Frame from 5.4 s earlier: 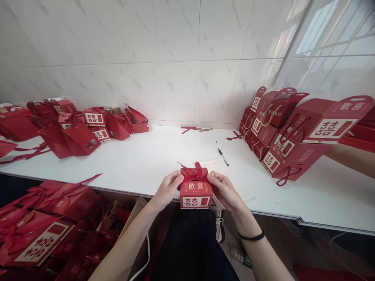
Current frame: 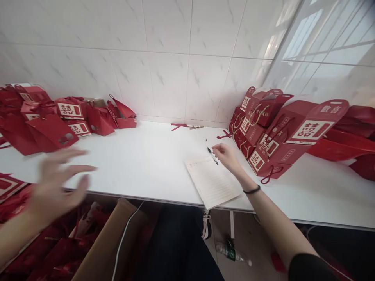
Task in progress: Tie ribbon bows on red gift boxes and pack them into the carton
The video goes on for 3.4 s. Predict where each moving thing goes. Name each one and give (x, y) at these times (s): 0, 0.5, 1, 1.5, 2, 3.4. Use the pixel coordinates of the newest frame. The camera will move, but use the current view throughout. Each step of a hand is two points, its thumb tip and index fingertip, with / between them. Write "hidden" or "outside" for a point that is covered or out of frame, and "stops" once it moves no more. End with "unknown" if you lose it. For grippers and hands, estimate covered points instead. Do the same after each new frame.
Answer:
clear pen with black ends: (212, 155) (212, 152) (215, 141) (219, 162) (219, 159) (219, 157)
left hand: (95, 172)/(95, 168) (196, 157)/(198, 154) (192, 162)/(197, 158) (191, 163)/(198, 161) stops
right hand: (215, 151)/(212, 151) (214, 156)/(214, 149) (208, 146)/(207, 148) (199, 153)/(205, 157) (201, 159)/(209, 163) (203, 159)/(211, 162)

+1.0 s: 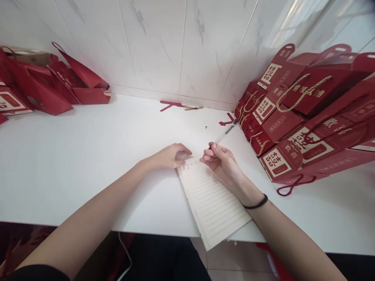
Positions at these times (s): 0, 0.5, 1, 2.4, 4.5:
clear pen with black ends: (223, 135) (224, 167) (223, 160) (224, 157) (223, 156)
red window gift box with loop tab: (42, 90) (42, 90) (42, 90) (42, 90) (87, 112)
left hand: (184, 162)/(192, 155) (183, 163)/(193, 160) (184, 164)/(193, 160) (184, 163)/(193, 161) (92, 131)/(85, 116)
right hand: (212, 144)/(209, 145) (197, 152)/(204, 157) (198, 159)/(209, 166) (201, 159)/(212, 164) (209, 146)/(209, 153)

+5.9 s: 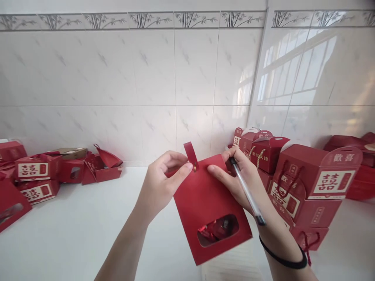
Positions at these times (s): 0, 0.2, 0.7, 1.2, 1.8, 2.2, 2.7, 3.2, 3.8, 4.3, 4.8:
clear pen with black ends: (247, 190) (242, 194) (244, 199) (235, 204) (241, 211) (240, 210) (244, 218) (241, 223) (245, 221) (252, 218) (245, 202)
red window gift box with loop tab: (211, 209) (208, 216) (205, 224) (205, 229) (200, 230) (199, 224) (201, 232) (203, 226) (205, 231) (199, 232) (203, 238)
left hand: (194, 165)/(188, 165) (190, 169)/(183, 165) (198, 178)/(206, 162) (198, 176)/(206, 159) (193, 173)/(203, 166) (193, 178)/(205, 164) (192, 181)/(205, 166) (194, 182)/(192, 158) (196, 173)/(191, 171) (207, 183)/(206, 180) (205, 182)/(204, 187)
right hand: (210, 164)/(226, 166) (208, 170)/(226, 170) (212, 166)/(225, 170) (204, 173)/(216, 176) (206, 178)/(214, 178) (206, 178)/(213, 177) (208, 180)/(221, 183) (210, 179)/(222, 183) (206, 179)/(217, 180) (204, 171)/(207, 173) (205, 165)/(213, 177)

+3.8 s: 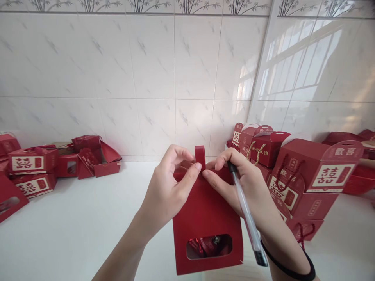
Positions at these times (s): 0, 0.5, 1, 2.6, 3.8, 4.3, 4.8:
clear pen with black ends: (247, 212) (254, 209) (247, 193) (238, 216) hidden hidden (221, 257)
red window gift box with loop tab: (207, 222) (201, 223) (205, 229) (125, 261) hidden hidden hidden
left hand: (197, 165)/(192, 163) (208, 175)/(207, 172) (205, 175)/(205, 179) (103, 259)/(113, 230) unknown
right hand: (207, 171)/(218, 172) (205, 163)/(208, 165) (206, 156)/(214, 170) (188, 188)/(188, 181) unknown

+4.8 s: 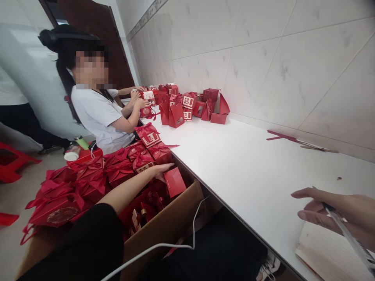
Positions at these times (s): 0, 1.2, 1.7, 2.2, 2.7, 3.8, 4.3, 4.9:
clear pen with black ends: (349, 237) (345, 243) (368, 256) (292, 229) (330, 184) (311, 184) stops
red window gift box with loop tab: hidden (181, 186) (178, 176) stops
right hand: (296, 207)/(293, 200) (293, 207)/(288, 201) (334, 231)/(330, 219) (276, 223)/(269, 198) (309, 163)/(291, 171) (275, 176)/(287, 186) (276, 177)/(288, 186) (279, 176)/(288, 185)

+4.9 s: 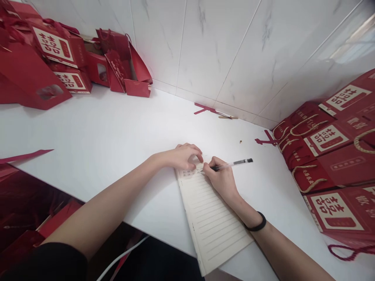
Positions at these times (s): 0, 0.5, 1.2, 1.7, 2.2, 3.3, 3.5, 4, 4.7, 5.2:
clear pen with black ends: (231, 164) (244, 166) (229, 171) (219, 174) (241, 175) hidden hidden hidden hidden hidden
red window gift box with loop tab: (34, 78) (34, 78) (30, 86) (67, 93) (218, 141) (217, 171) stops
left hand: (194, 168)/(202, 165) (182, 142)/(185, 140) outside (17, 63)/(26, 67) (220, 104)/(215, 115) (256, 152)/(255, 152) (257, 153)/(255, 154) (256, 154)/(267, 155) (250, 150)/(263, 153) (250, 152)/(264, 152)
right hand: (205, 165)/(214, 173) (225, 151)/(220, 156) unknown

